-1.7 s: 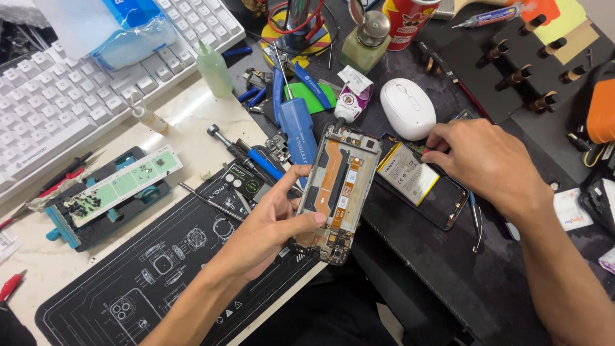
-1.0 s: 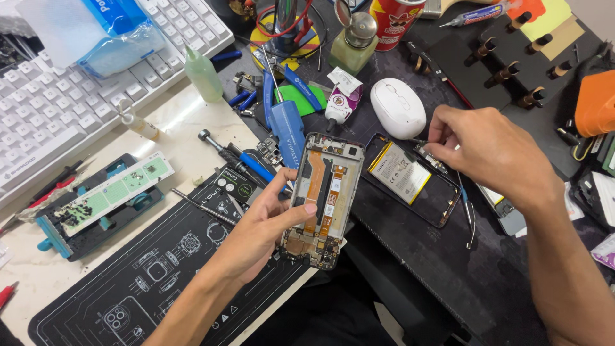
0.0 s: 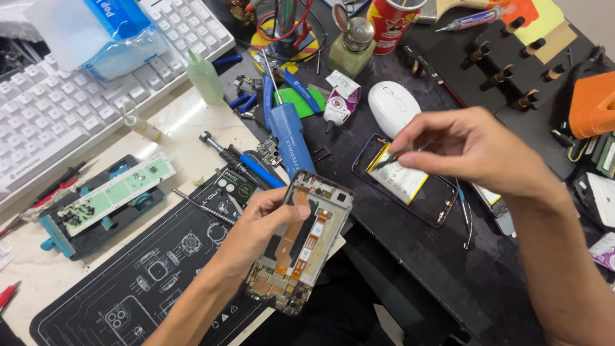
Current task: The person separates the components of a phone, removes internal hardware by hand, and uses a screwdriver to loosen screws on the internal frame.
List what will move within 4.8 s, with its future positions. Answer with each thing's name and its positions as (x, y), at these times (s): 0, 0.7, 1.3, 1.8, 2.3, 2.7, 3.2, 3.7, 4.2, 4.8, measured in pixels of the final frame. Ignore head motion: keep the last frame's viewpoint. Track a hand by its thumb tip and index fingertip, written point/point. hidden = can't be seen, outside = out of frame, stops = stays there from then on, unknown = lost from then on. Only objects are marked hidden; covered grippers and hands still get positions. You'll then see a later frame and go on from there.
phone frame with orange flex cables: (299, 242) (303, 231) (365, 191) (375, 180) (378, 176) (387, 178) (388, 167) stops
small circuit board: (386, 161) (433, 163) (441, 165) (441, 165) (441, 165) (441, 165) hidden hidden hidden hidden
opened phone with white and yellow battery: (486, 195) (486, 195) (489, 168) (493, 169) (512, 141) (467, 141) (303, 253) (153, 301) (119, 335) (144, 321)
dark precision screwdriver: (226, 155) (226, 155) (226, 155) (226, 155) (226, 155) (226, 155) (226, 155) (226, 155) (207, 150) outside
left hand: (304, 208)/(312, 219) (310, 189)/(319, 190) (396, 166)/(397, 145) (394, 160)/(404, 147) (393, 176)/(408, 140) (406, 180)/(403, 149) (309, 237)/(313, 205) (154, 285)/(136, 264) (137, 303)/(69, 261) (289, 238)/(339, 236)
right hand: (406, 164)/(398, 155) (416, 147)/(410, 137) (456, 167)/(482, 118) (462, 175)/(486, 117) (479, 144)/(520, 77) (435, 146)/(478, 74) (293, 242)/(298, 174) (199, 162)/(200, 149) (191, 158)/(210, 147) outside

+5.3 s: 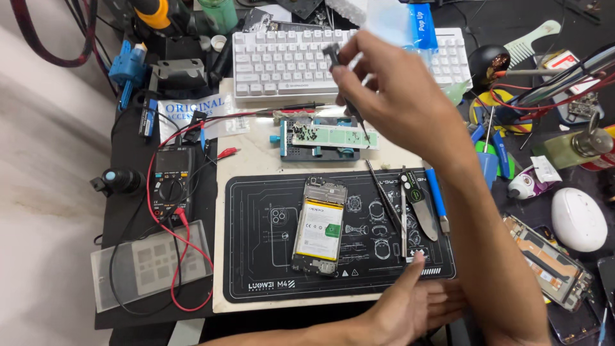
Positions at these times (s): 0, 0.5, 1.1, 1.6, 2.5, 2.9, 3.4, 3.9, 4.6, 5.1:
dark precision screwdriver: (348, 92) (368, 155) (347, 178) (340, 174) (343, 175) (343, 175) (352, 167) (356, 164) (351, 174) (350, 175)
left hand: (418, 253)/(472, 285) (311, 170)/(320, 171) (325, 184)/(329, 176) (330, 190)/(333, 178) (331, 190)/(331, 172) (332, 191)/(333, 176) (335, 191)/(333, 182) stops
right hand: (335, 75)/(343, 68) (364, 170)/(386, 137) (347, 191)/(363, 166) (350, 176)/(352, 163) (348, 180)/(349, 165) (344, 181)/(351, 164) (363, 168)/(369, 151) (369, 164)/(376, 145) (361, 174)/(365, 155) (360, 178)/(364, 159)

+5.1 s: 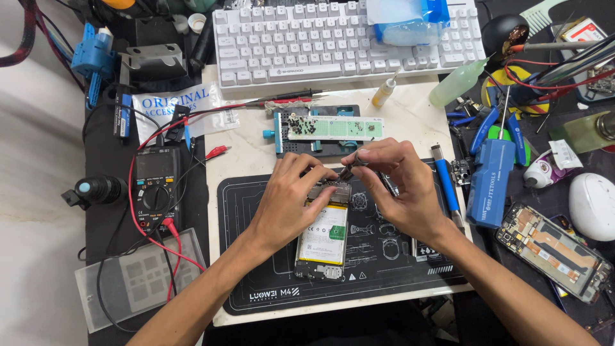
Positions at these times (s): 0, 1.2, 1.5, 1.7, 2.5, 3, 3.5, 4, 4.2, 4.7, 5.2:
dark precision screwdriver: (348, 171) (353, 173) (349, 173) (352, 174) (350, 167) (368, 153) (409, 126) (375, 158) (370, 162) (360, 170) (355, 170)
left hand: (332, 193)/(332, 177) (334, 193)/(333, 178) (334, 193)/(331, 177) (335, 193)/(332, 178) (333, 194)/(332, 177) (331, 185)/(329, 178) (325, 137)/(324, 130) (317, 140)/(324, 128) (325, 167)/(331, 154) (338, 187)/(341, 165) (339, 190)/(342, 168)
right hand: (359, 175)/(364, 156) (350, 180)/(366, 164) (347, 188)/(362, 171) (343, 185)/(364, 168) (354, 177)/(361, 159) (385, 151)/(402, 132) (425, 114)/(448, 102) (382, 154)/(388, 136) (373, 166)/(384, 144) (370, 176)/(381, 156) (363, 172)/(371, 159)

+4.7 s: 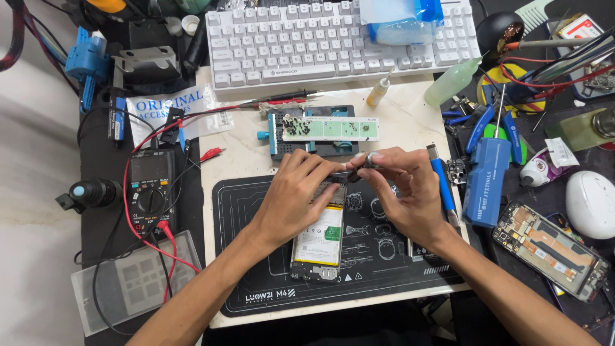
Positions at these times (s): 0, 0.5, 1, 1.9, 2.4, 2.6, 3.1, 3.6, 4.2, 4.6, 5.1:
dark precision screwdriver: (357, 172) (353, 172) (355, 172) (355, 171) (351, 172) (350, 175) (350, 174) (353, 171) (414, 139) (428, 135) (428, 134)
left hand: (336, 189)/(339, 167) (337, 192)/(339, 170) (339, 192)/(338, 174) (341, 192)/(337, 176) (340, 195)/(338, 178) (341, 194)/(339, 177) (340, 196)/(337, 178) (342, 194)/(338, 177) (341, 188)/(343, 185) (347, 191)/(346, 194) (347, 193)/(345, 198)
right hand: (367, 178)/(378, 158) (360, 174)/(368, 161) (355, 181)/(369, 165) (357, 182)/(369, 161) (357, 180)/(366, 163) (358, 179)/(365, 165) (359, 181)/(364, 166) (368, 174)/(376, 157) (430, 135)/(454, 115) (444, 131)/(470, 109) (445, 129)/(471, 109)

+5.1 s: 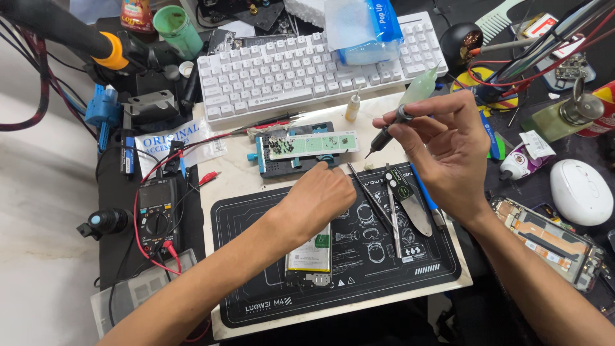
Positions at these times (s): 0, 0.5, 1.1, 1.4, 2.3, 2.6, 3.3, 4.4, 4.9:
dark precision screwdriver: (383, 136) (386, 134) (384, 135) (383, 133) (377, 135) (375, 137) (295, 196) (289, 197) (287, 196)
left hand: (331, 200)/(330, 205) (328, 203)/(329, 207) (314, 139)/(311, 136) (304, 142)/(309, 139) (293, 157)/(314, 142) (293, 156)/(311, 135) (270, 176)/(276, 178) (299, 211)/(284, 154) (302, 215)/(279, 144)
right hand: (398, 130)/(415, 111) (401, 127)/(419, 107) (397, 127)/(414, 108) (397, 125)/(414, 111) (393, 127)/(408, 114) (391, 129)/(406, 116) (307, 198)/(308, 183) (294, 212)/(298, 191) (290, 206)/(294, 190)

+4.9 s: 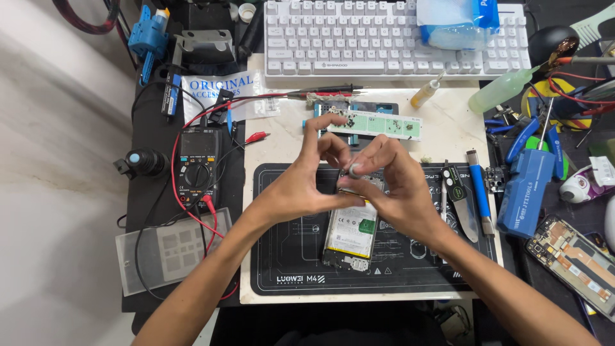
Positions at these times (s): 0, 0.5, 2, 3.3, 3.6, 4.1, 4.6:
dark precision screwdriver: (347, 172) (344, 171) (472, 111) (381, 179) stops
left hand: (356, 195)/(349, 115) (317, 162)/(335, 125) (352, 118)/(376, 110) (368, 177)/(382, 152) (360, 189)/(390, 153) (360, 189)/(388, 146) (371, 200)/(382, 127)
right hand: (348, 184)/(357, 167) (347, 185)/(358, 168) (492, 105)/(529, 83) (390, 188)/(400, 174) (377, 190)/(386, 181) (379, 186)/(383, 176) (385, 188)/(392, 178)

